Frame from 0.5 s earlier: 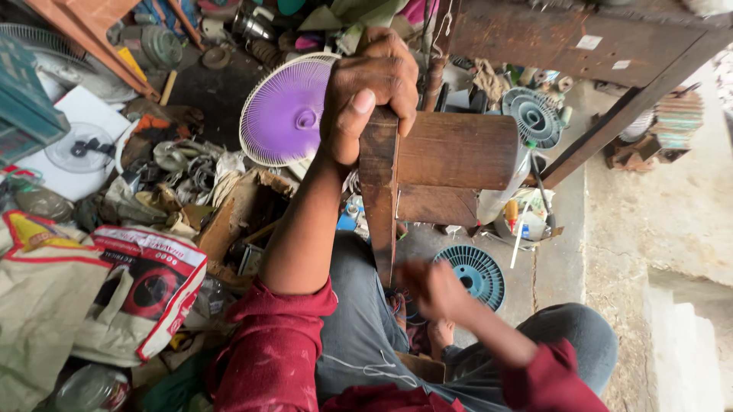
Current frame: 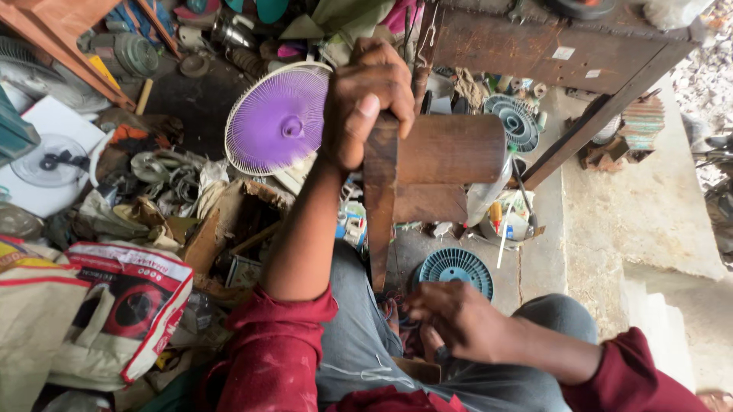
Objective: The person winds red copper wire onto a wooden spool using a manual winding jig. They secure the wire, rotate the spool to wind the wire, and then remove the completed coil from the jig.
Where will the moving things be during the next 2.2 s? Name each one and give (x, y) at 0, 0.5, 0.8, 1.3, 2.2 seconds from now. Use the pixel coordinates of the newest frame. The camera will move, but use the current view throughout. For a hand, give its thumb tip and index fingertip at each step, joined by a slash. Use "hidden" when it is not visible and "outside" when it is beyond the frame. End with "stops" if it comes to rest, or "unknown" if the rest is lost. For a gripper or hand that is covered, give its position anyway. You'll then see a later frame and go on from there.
wooden winding jig with spool: (418, 162) (406, 165) (393, 164) (402, 165) (401, 161)
thin red copper wire: hidden (390, 260) (394, 251) (388, 243) hidden
left hand: (376, 96)/(399, 126) (357, 99)/(390, 129) (343, 98)/(380, 126) (357, 97)/(387, 123) (362, 96)/(390, 127)
right hand: (426, 317)/(415, 308) (415, 290)/(409, 281) (423, 286)/(420, 278) (412, 276)/(409, 272) (467, 101)/(449, 94)

